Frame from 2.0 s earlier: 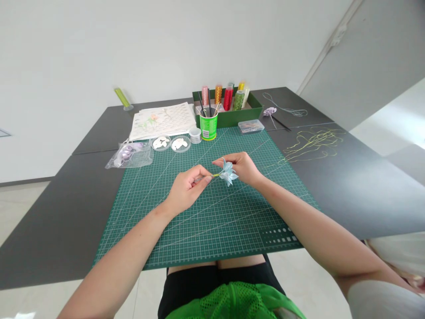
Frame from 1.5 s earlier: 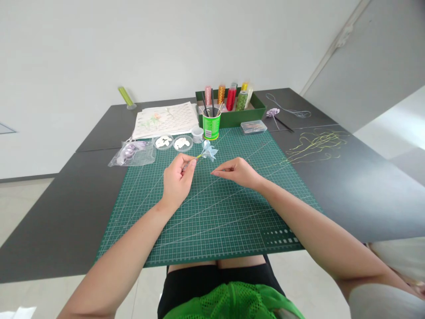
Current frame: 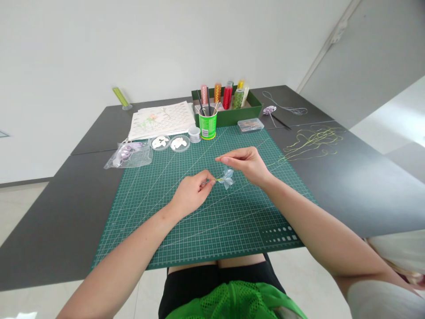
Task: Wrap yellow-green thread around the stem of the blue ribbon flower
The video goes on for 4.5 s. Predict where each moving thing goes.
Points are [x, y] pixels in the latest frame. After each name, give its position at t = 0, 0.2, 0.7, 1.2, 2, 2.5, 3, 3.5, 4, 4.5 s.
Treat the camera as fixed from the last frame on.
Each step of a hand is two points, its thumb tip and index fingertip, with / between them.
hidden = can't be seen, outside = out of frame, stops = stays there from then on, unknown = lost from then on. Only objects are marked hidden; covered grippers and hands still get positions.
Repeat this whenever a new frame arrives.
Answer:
blue ribbon flower: [226, 178] [230, 182] [230, 176] [217, 162] [201, 151] [202, 150] [200, 149] [195, 145] [207, 158] [224, 181]
yellow-green thread: [274, 164] [274, 164] [273, 164] [272, 165] [271, 166] [270, 166] [265, 168] [265, 166] [266, 166] [277, 161]
left hand: [213, 182]/[212, 187] [216, 184]/[214, 190] [217, 182]/[217, 187] [203, 172]/[207, 174] [191, 161]/[192, 163] [191, 160]/[193, 163] [191, 159]/[192, 161] [188, 158]/[189, 157] [196, 164]/[199, 164] [212, 182]/[212, 187]
right hand: [219, 160]/[216, 161] [219, 160]/[215, 160] [217, 165]/[214, 166] [212, 174]/[210, 179] [223, 149]/[222, 159] [211, 168]/[201, 158] [205, 178]/[198, 170] [210, 174]/[201, 177] [213, 175]/[203, 179] [228, 152]/[219, 154]

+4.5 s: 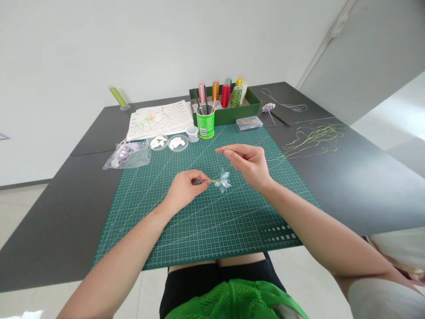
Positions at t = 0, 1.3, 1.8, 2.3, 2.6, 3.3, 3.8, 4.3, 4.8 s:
blue ribbon flower: [222, 181] [218, 165] [206, 154] [202, 152] [204, 155] [225, 182] [230, 186] [222, 166] [211, 158]
yellow-green thread: [275, 159] [270, 163] [263, 166] [263, 166] [264, 165] [272, 161] [272, 163] [270, 164] [266, 164]
left hand: [210, 182]/[210, 186] [203, 171]/[202, 175] [193, 162]/[193, 166] [189, 160]/[190, 163] [191, 162]/[193, 165] [210, 183]/[210, 187] [215, 186]/[214, 190] [208, 175]/[208, 178] [200, 167]/[199, 172]
right hand: [224, 151]/[216, 153] [211, 166]/[212, 171] [210, 178]/[205, 180] [208, 190]/[204, 192] [212, 191]/[206, 193] [222, 157]/[214, 158] [217, 159]/[212, 160] [214, 170]/[211, 173] [206, 176]/[203, 181]

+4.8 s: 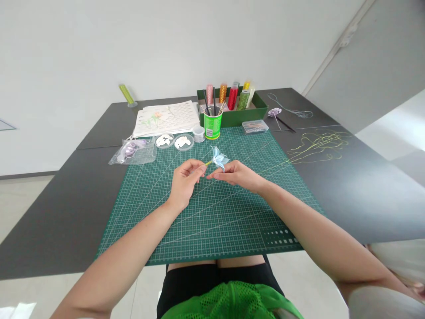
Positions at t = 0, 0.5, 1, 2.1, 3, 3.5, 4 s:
blue ribbon flower: [218, 159] [194, 143] [193, 142] [189, 139] [182, 136] [192, 140] [196, 144]
yellow-green thread: [272, 167] [260, 173] [294, 154] [291, 156] [294, 154] [290, 167] [288, 167]
left hand: [207, 166]/[205, 171] [188, 154]/[185, 158] [188, 153]/[185, 157] [184, 150]/[182, 154] [180, 147]/[179, 151] [187, 152]/[186, 156] [191, 155]/[190, 160]
right hand: [212, 176]/[208, 181] [240, 142]/[242, 150] [312, 127]/[310, 125] [238, 150]/[237, 159] [299, 150]/[296, 140] [300, 179]/[288, 151] [202, 164]/[193, 165]

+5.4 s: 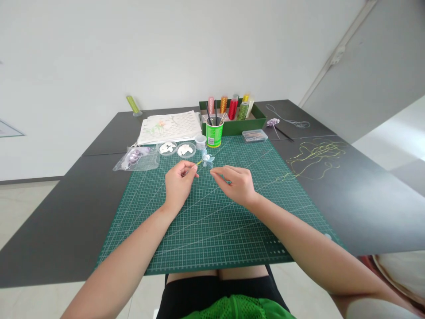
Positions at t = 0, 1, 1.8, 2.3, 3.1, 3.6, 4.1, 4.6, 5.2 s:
blue ribbon flower: [207, 159] [230, 190] [210, 157] [206, 160] [228, 186] [230, 183] [215, 164] [205, 156] [217, 174]
yellow-green thread: [283, 177] [281, 175] [274, 175] [269, 173] [272, 173] [270, 172] [267, 172] [262, 173] [266, 174]
left hand: [197, 166]/[198, 170] [216, 189]/[216, 193] [195, 165]/[196, 169] [194, 166]/[195, 170] [215, 186]/[214, 190] [215, 183]/[213, 188] [201, 169]/[202, 174] [191, 162]/[192, 166] [204, 176]/[205, 180]
right hand: [214, 172]/[209, 175] [216, 168]/[218, 170] [211, 178]/[208, 182] [210, 180]/[206, 184] [221, 160]/[217, 158] [217, 169]/[213, 169] [212, 180]/[209, 181] [209, 190]/[205, 190] [218, 175]/[212, 177]

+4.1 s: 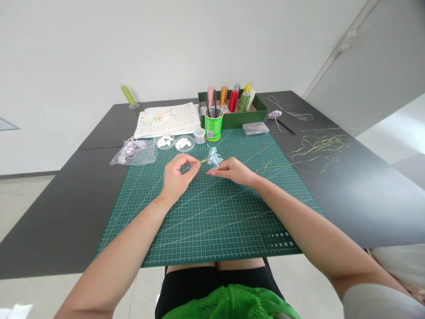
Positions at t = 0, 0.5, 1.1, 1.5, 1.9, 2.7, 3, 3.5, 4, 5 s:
blue ribbon flower: [213, 158] [203, 150] [215, 169] [223, 180] [227, 182] [214, 154] [211, 152] [201, 145] [207, 147] [214, 152]
yellow-green thread: [266, 167] [261, 167] [265, 168] [267, 168] [265, 168] [258, 166] [255, 167] [237, 156] [254, 157] [253, 159]
left hand: [198, 163]/[199, 168] [189, 156]/[190, 160] [202, 170]/[203, 174] [211, 180]/[209, 184] [213, 182]/[211, 185] [204, 164]/[202, 167] [200, 162]/[198, 165] [194, 158]/[192, 160] [197, 159]/[196, 161] [207, 163]/[211, 169]
right hand: [210, 174]/[207, 175] [207, 185]/[203, 185] [216, 169]/[209, 171] [219, 158]/[213, 158] [217, 158]/[212, 158] [210, 171]/[206, 173] [208, 173]/[204, 176] [255, 138]/[259, 150] [218, 159]/[208, 157] [209, 160]/[206, 164]

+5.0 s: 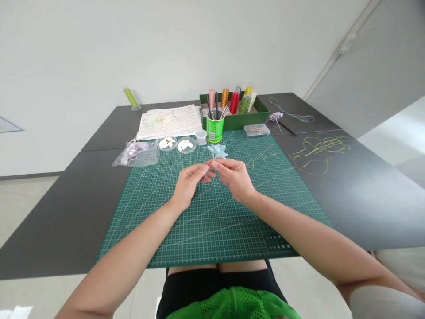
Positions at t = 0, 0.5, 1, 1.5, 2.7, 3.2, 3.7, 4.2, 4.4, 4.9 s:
blue ribbon flower: [216, 153] [214, 153] [208, 148] [206, 149] [213, 158] [223, 176] [231, 183] [218, 159] [211, 153] [206, 151]
yellow-green thread: [256, 160] [257, 161] [257, 161] [254, 163] [265, 172] [217, 167] [219, 170] [253, 166] stops
left hand: [209, 165]/[214, 171] [212, 169]/[213, 167] [204, 162]/[202, 166] [197, 162]/[197, 166] [199, 166]/[201, 168] [207, 176]/[210, 179] [214, 182]/[215, 185] [202, 166]/[204, 168] [197, 161]/[199, 164] [193, 159]/[195, 161]
right hand: [211, 162]/[208, 165] [212, 164]/[208, 169] [210, 165]/[208, 168] [212, 169]/[211, 174] [220, 170]/[215, 170] [225, 161]/[223, 164] [223, 158]/[220, 161] [216, 168]/[220, 175] [213, 172]/[213, 177] [210, 179]/[210, 185]

